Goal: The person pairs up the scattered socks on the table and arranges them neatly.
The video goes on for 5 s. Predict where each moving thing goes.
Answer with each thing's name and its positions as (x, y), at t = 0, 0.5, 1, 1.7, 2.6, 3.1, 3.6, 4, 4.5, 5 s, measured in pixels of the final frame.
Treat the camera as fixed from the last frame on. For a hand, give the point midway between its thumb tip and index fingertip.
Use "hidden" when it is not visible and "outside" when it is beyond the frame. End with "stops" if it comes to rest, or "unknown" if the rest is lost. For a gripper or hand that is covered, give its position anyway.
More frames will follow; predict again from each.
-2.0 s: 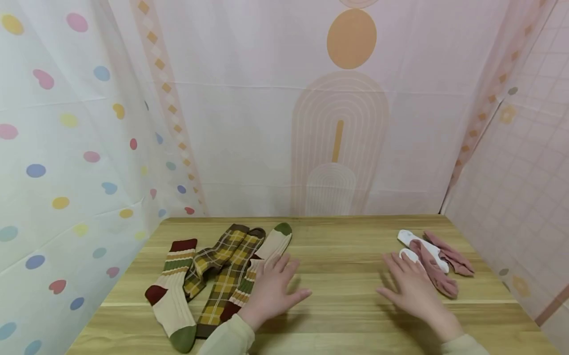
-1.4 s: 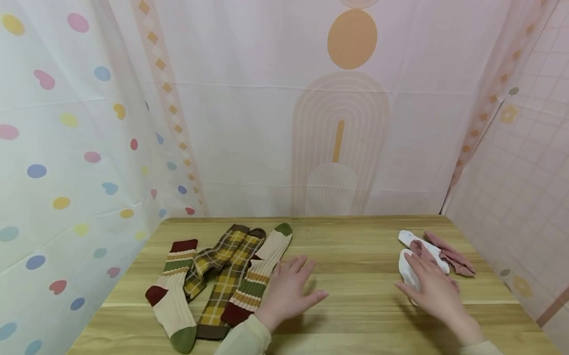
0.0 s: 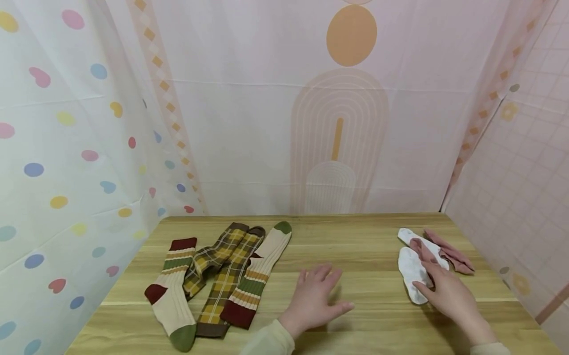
white ankle sock: (413, 274) (412, 274) (405, 275) (380, 277) (358, 279) (352, 281) stops
left hand: (333, 284) (343, 287) (352, 288) (351, 277) (325, 256) (317, 259) (313, 262) (313, 259) (311, 264) (310, 269)
right hand: (400, 272) (399, 280) (392, 283) (370, 285) (348, 281) (343, 282) (341, 282) (348, 275) (353, 281) (355, 288)

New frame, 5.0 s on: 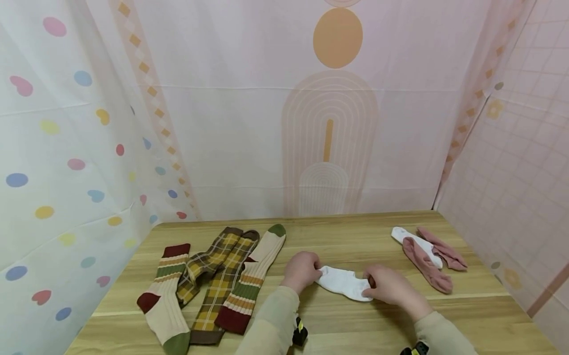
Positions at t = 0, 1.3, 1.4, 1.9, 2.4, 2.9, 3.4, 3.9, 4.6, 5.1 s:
white ankle sock: (344, 283) (338, 256) (337, 255) (328, 255) (316, 255) (313, 257) (313, 261) stops
left hand: (305, 271) (299, 246) (298, 245) (288, 243) (277, 245) (274, 248) (273, 252) (272, 252) stops
right hand: (350, 288) (349, 253) (349, 251) (340, 243) (327, 244) (321, 246) (320, 249) stops

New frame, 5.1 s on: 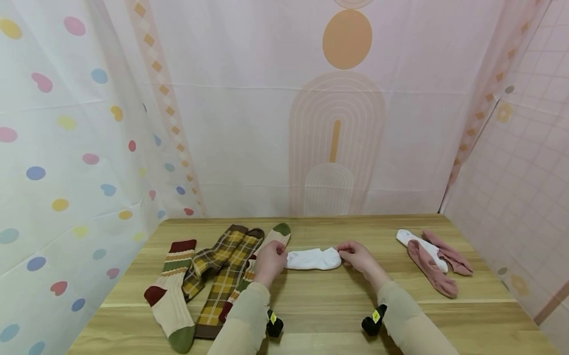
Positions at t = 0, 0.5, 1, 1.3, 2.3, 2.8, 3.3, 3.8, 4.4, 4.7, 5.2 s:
left hand: (272, 250) (273, 243) (282, 248) (285, 250) (305, 258) (313, 262) (319, 263) (325, 265) (328, 266) (333, 268) (340, 270)
right hand: (325, 251) (327, 251) (332, 251) (339, 250) (353, 247) (365, 246) (382, 244) (400, 240) (413, 241) (420, 254) (421, 256)

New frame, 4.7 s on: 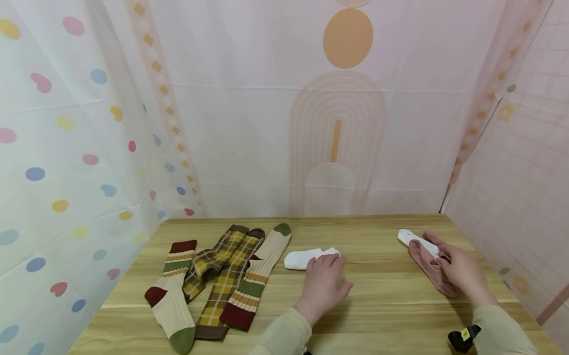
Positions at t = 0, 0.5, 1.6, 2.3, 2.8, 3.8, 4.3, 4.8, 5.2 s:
white ankle sock: (424, 245) (425, 245) (426, 241) (405, 236) (381, 246) (368, 270) (371, 273) stops
left hand: (335, 268) (341, 270) (353, 273) (353, 265) (346, 261) (339, 261) (337, 259) (336, 261) (333, 262)
right hand: (422, 254) (423, 256) (428, 242) (408, 231) (384, 238) (380, 268) (383, 271) (381, 266) (378, 270)

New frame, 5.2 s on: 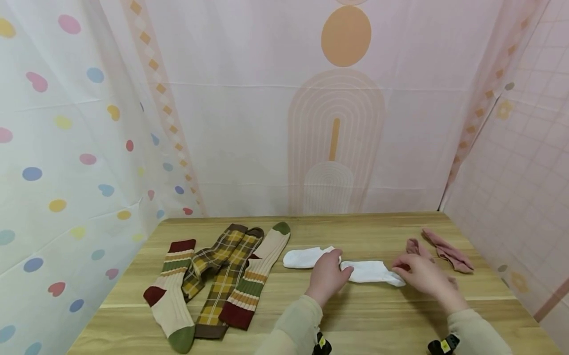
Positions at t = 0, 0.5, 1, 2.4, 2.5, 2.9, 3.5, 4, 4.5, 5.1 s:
white ankle sock: (370, 272) (369, 272) (368, 274) (368, 281) (368, 280) (366, 272) (361, 260) (351, 253) (339, 251) (327, 247)
left hand: (332, 260) (331, 263) (331, 265) (333, 267) (332, 267) (329, 262) (323, 252) (312, 245) (300, 242) (287, 239)
right hand: (377, 268) (374, 271) (374, 274) (373, 278) (372, 277) (370, 264) (370, 252) (360, 244) (352, 242) (340, 239)

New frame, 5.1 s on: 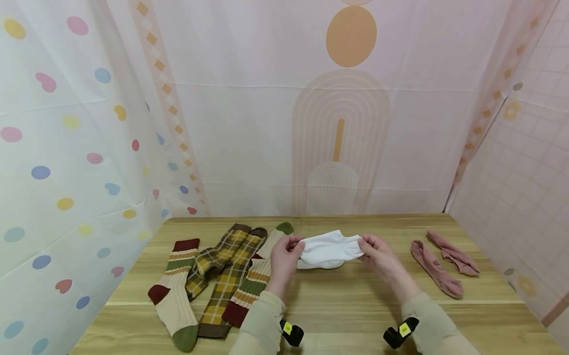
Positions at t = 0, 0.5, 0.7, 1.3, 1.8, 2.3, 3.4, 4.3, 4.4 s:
white ankle sock: (330, 248) (322, 248) (320, 249) (317, 251) (315, 253) stops
left hand: (290, 240) (285, 239) (283, 239) (281, 240) (278, 243) (279, 243) (287, 250) (285, 257) (286, 258)
right hand: (343, 240) (334, 242) (332, 243) (329, 247) (327, 249) (327, 250) (322, 246) (313, 254) (313, 256)

